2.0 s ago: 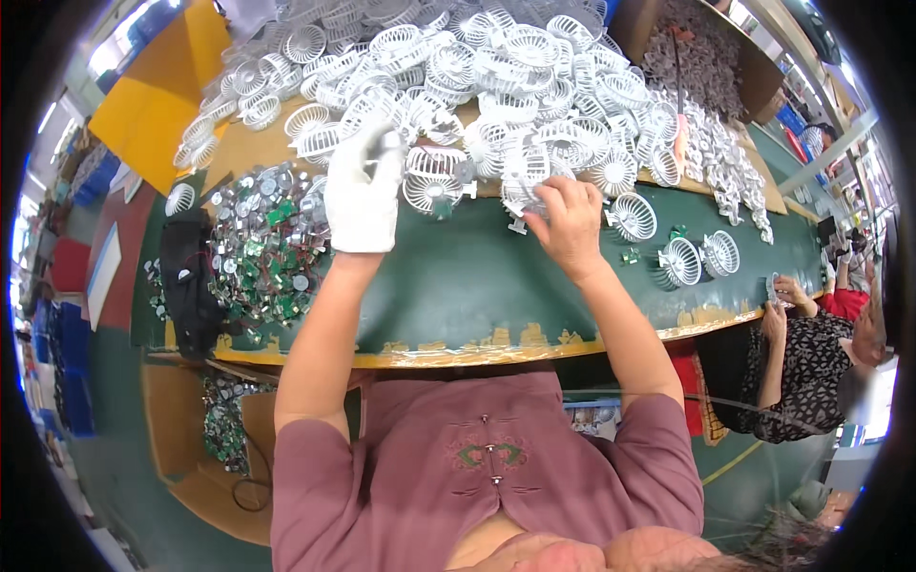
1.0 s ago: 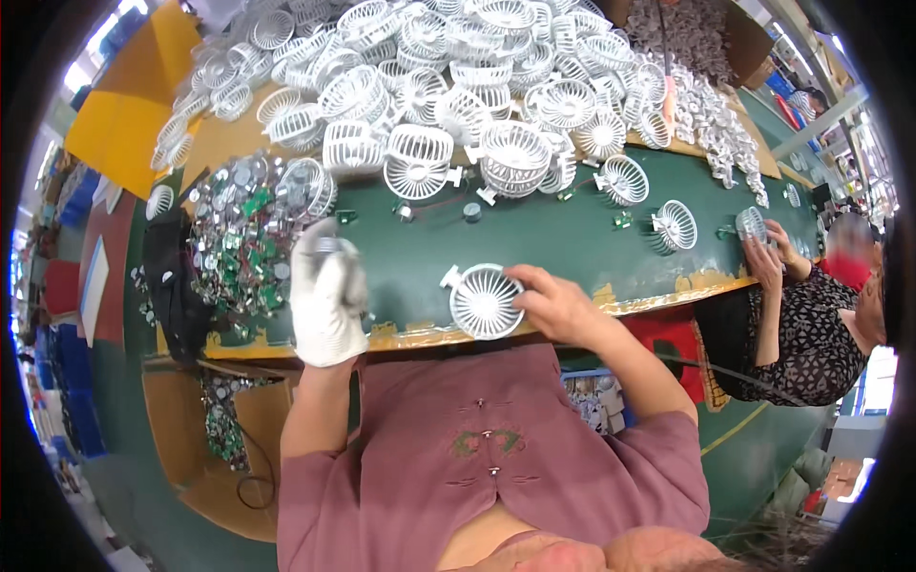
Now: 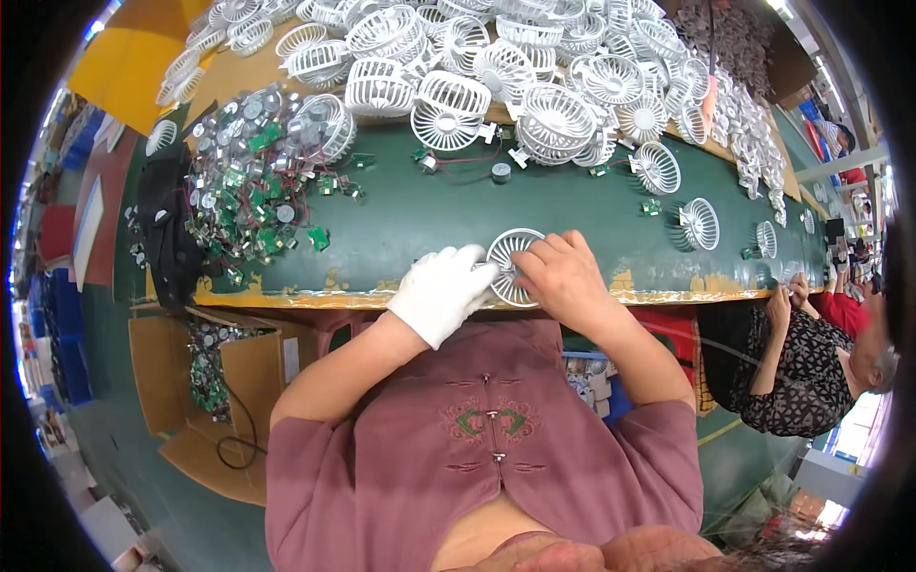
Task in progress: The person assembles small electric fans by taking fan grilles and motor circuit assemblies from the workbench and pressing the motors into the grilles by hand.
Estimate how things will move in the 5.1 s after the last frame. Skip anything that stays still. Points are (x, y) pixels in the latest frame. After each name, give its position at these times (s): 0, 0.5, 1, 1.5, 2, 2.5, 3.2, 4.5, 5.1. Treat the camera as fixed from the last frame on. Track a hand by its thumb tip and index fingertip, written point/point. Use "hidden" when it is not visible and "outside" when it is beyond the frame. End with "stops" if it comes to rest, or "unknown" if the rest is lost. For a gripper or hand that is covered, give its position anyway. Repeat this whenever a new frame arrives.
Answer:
white fan grille: (518, 267) (513, 270) (515, 270) (611, 230) (671, 164) stops
white fan grille: hidden hidden hidden hidden (589, 139) (593, 132) (542, 265) (530, 258) (523, 261)
motor with wired circuit board: (515, 269) (511, 272) (560, 251) (605, 232) hidden hidden hidden hidden hidden
motor with wired circuit board: (428, 163) (428, 163) (428, 163) (428, 163) (427, 163) (434, 164) (315, 167) (533, 258) (520, 261)
left hand: (485, 298)/(490, 269) (481, 298)/(489, 278) (483, 297)/(490, 278) (471, 257)/(471, 224) (432, 175)/(415, 154) (442, 180)/(423, 164) (336, 167)/(311, 145) (502, 278)/(509, 221) (491, 287)/(499, 263)
right hand: (521, 277)/(524, 269) (515, 283)/(523, 271) (514, 288)/(518, 268) (592, 269)/(599, 244) (658, 184)/(665, 179) (592, 152)/(617, 126) (558, 237)/(561, 228) (528, 269)/(533, 247) (523, 278)/(521, 256)

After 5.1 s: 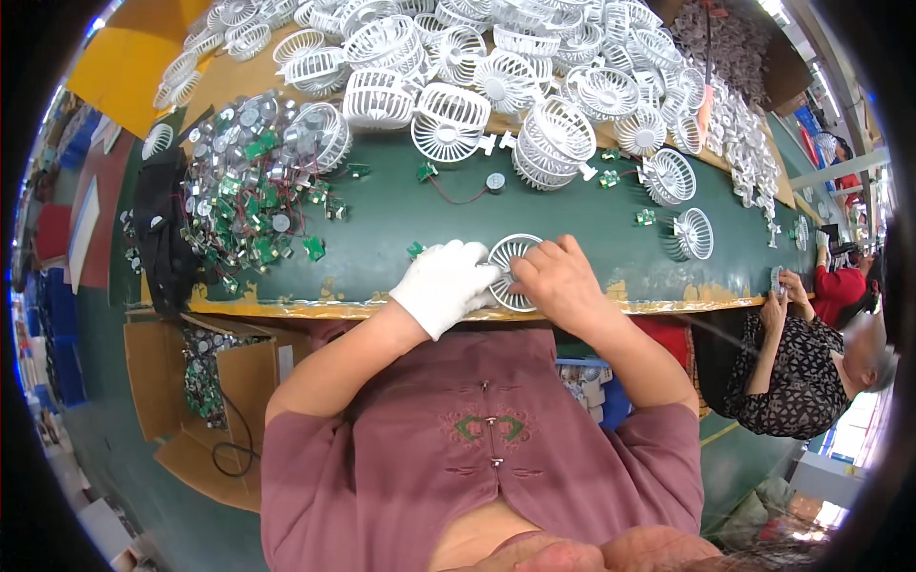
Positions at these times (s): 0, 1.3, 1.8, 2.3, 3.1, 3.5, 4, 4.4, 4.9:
white fan grille: (518, 272) (605, 236) (659, 225) (659, 225) (659, 225) (659, 225) (659, 225) (659, 225) hidden
white fan grille: (558, 134) (558, 134) (563, 133) (544, 160) (504, 267) (500, 266) (498, 268) (521, 264) (672, 221)
motor with wired circuit board: (495, 183) (495, 183) (446, 193) (370, 212) (495, 286) (498, 269) hidden hidden hidden
left hand: (486, 298)/(493, 275) (497, 246)/(493, 209) (494, 204)/(489, 190) (370, 220)/(369, 189) (492, 297)/(479, 243) (472, 299)/(474, 267) (465, 294)/(468, 276) (459, 283)/(456, 250) (449, 274)/(446, 248)
right hand: (517, 289)/(516, 267) (582, 264)/(598, 242) (583, 146)/(584, 132) (530, 213)/(534, 197) (494, 302)/(494, 273) (504, 279)/(503, 260) (497, 287)/(496, 268) (514, 307)/(511, 270) (655, 234)/(664, 221)

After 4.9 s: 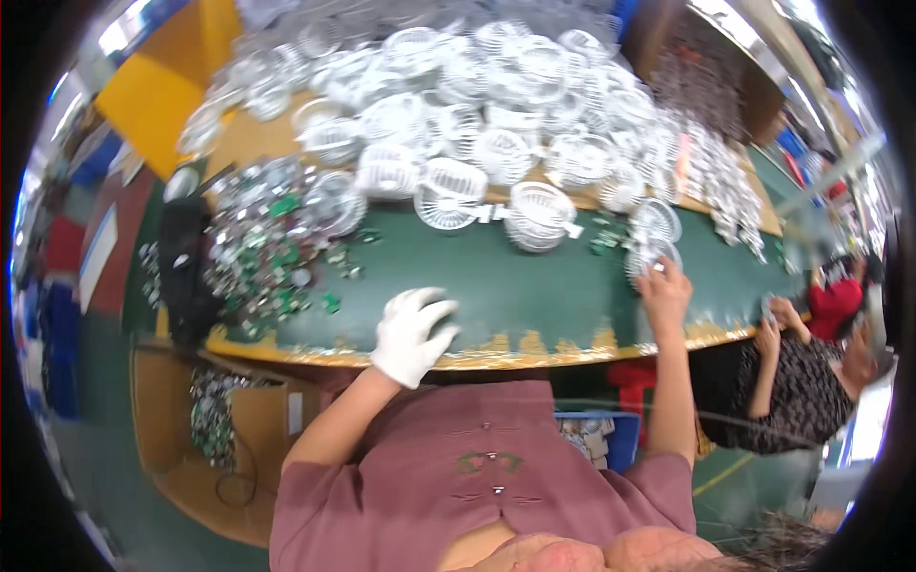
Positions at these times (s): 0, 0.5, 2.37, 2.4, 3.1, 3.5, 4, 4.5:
white fan grille: (541, 212) (534, 212) (490, 344) (489, 343) (476, 308) (459, 311) (473, 329) (484, 330)
motor with wired circuit board: hidden hidden (415, 261) (405, 258) (471, 330) (475, 331) (480, 331) (485, 331)
left hand: (451, 328)/(448, 306) (344, 220)/(311, 216) (418, 268)/(417, 250) (410, 269)/(408, 246) (473, 343)/(459, 304) (439, 343)/(442, 321) (445, 352)/(454, 331) (458, 353)/(463, 333)
right hand: (639, 281)/(647, 267) (545, 239)/(555, 208) (525, 349)/(523, 343) (522, 342)/(520, 336) (475, 344)/(468, 313) (469, 322)/(468, 315) (475, 340)/(479, 328) (487, 374)/(486, 330)

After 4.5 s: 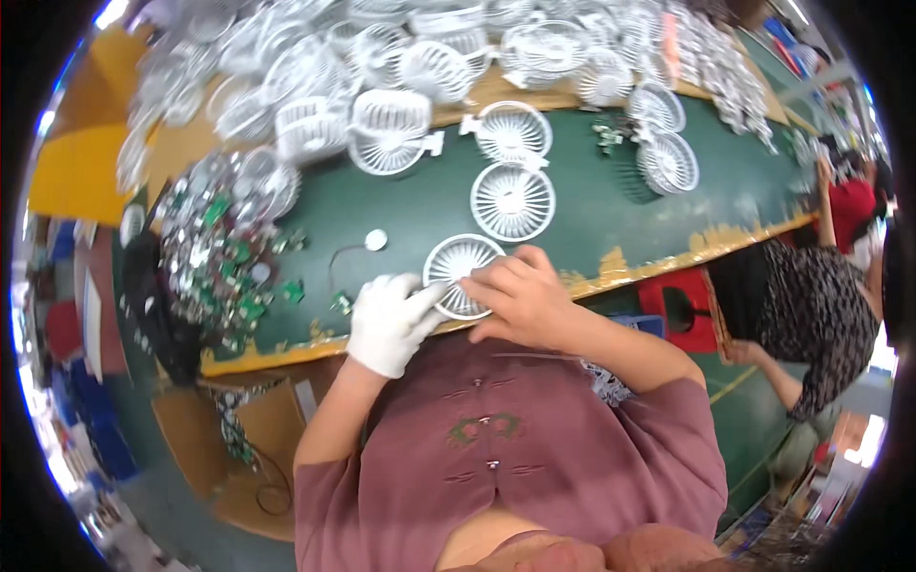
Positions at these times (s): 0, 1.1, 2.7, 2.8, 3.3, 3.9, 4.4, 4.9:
white fan grille: (512, 200) (543, 215) (464, 268) (468, 273) (457, 272) (457, 272) (457, 272) hidden
white fan grille: (512, 133) (512, 133) (512, 133) (512, 133) (512, 133) (512, 133) (501, 135) (460, 272)
motor with wired circuit board: (375, 240) (335, 236) (459, 271) (464, 277) (462, 277) (459, 278) (459, 278) hidden
motor with wired circuit board: hidden hidden hidden hidden hidden hidden (336, 229) (382, 306)
left hand: (439, 311)/(439, 287) (350, 241)/(336, 222) (435, 300)/(433, 280) (440, 305)/(438, 289) (287, 211)/(265, 200) (233, 186)/(234, 185) (312, 235)/(311, 232) (380, 300)/(364, 294)
right hand: (477, 327)/(462, 281) (566, 214)/(564, 205) (469, 286)/(476, 271) (473, 288)/(479, 273) (415, 364)/(378, 369) (447, 379)/(423, 365) (490, 184)/(496, 161) (495, 312)/(477, 299)

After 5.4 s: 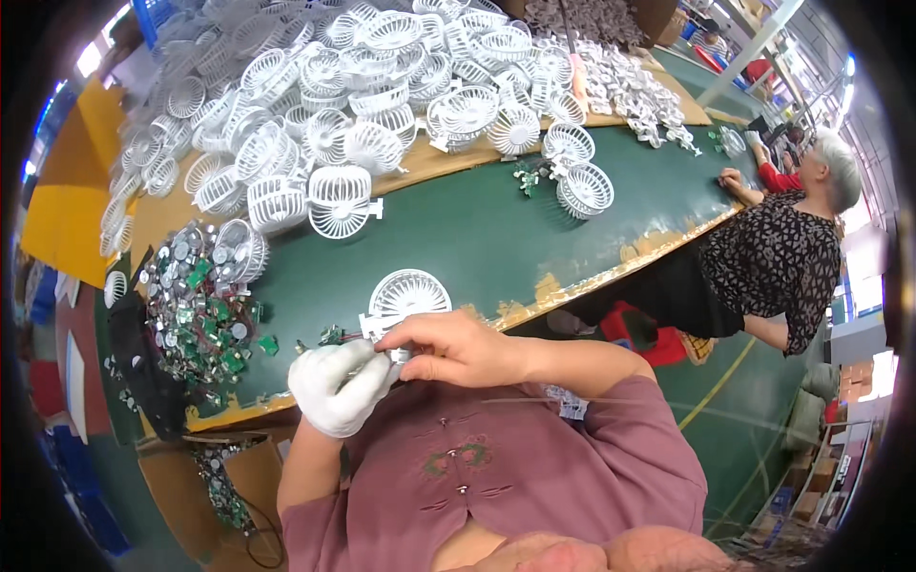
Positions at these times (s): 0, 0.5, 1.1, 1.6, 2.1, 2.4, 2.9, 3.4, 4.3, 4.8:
white fan grille: (409, 306) (408, 306) (407, 310) (411, 308) (442, 276) (564, 209) (627, 170) (635, 171) stops
bunch of white fan grilles: hidden hidden hidden hidden hidden hidden hidden (293, 139) (293, 139) (266, 156)
motor with wired circuit board: (396, 353) (405, 306) hidden hidden hidden hidden hidden hidden hidden hidden
left hand: (395, 366)/(386, 359) (409, 352)/(386, 309) (390, 346)/(387, 322) (397, 342)/(392, 324) (408, 332)/(373, 281) (398, 325)/(380, 292) (390, 325)/(380, 300) (393, 341)/(389, 316) (372, 332)/(371, 321) (255, 180)/(230, 164)
right hand: (404, 376)/(384, 345) (420, 316)/(413, 302) (414, 325)/(418, 315) (416, 324)/(423, 310) (444, 320)/(431, 278) (548, 245)/(552, 207) (632, 184)/(634, 156) (539, 242)/(544, 221) (480, 251)/(472, 224) (369, 219)/(358, 182)

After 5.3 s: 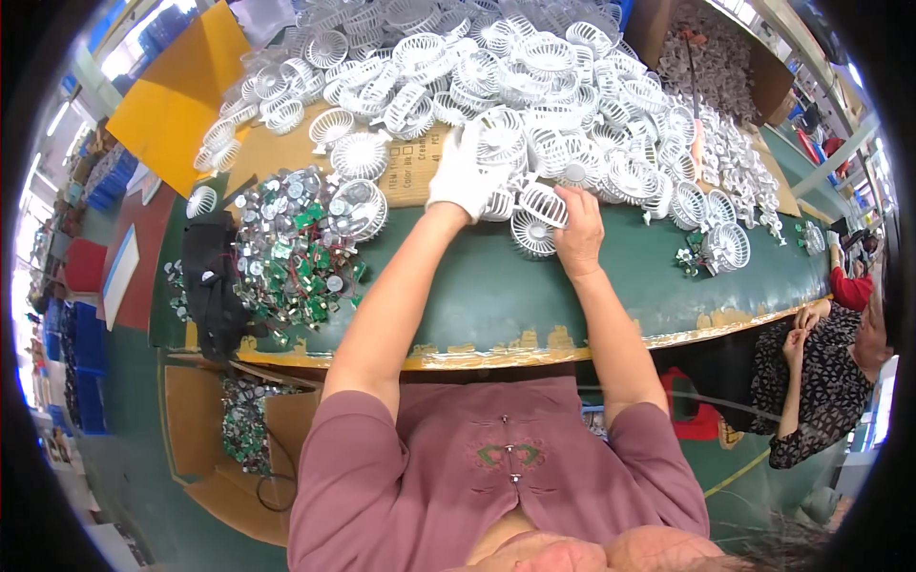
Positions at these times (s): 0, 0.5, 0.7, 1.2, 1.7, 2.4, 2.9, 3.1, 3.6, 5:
white fan grille: hidden (602, 205) (575, 254) (542, 296) (522, 291) (528, 295) (528, 331) (527, 323) (532, 322) (519, 337)
white fan grille: (494, 200) (486, 218) (481, 234) hidden hidden hidden hidden hidden hidden hidden
bunch of white fan grilles: (515, 146) (524, 153) (488, 152) stops
bunch of motors with circuit boards: hidden hidden hidden (348, 237) (372, 235) (463, 259) (464, 284) (457, 287) stops
motor with wired circuit board: hidden hidden hidden hidden hidden hidden hidden (523, 343) (558, 352) (516, 338)
left hand: (505, 170)/(472, 129) (497, 235)/(475, 229) (467, 201)/(460, 202) (342, 242)/(344, 222) (352, 212)/(344, 208) (437, 201)/(434, 189) (424, 263)/(428, 272) (491, 351)/(492, 338) (527, 426)/(520, 379) (489, 362)/(497, 341)
right hand: (565, 213)/(561, 189) (613, 219)/(622, 201) (595, 252)/(593, 241) (581, 309)/(578, 282) (540, 326)/(533, 305) (541, 329)/(539, 318) (516, 369)/(521, 358) (521, 365)/(525, 329) (554, 349)/(544, 336) (521, 355)/(512, 331)

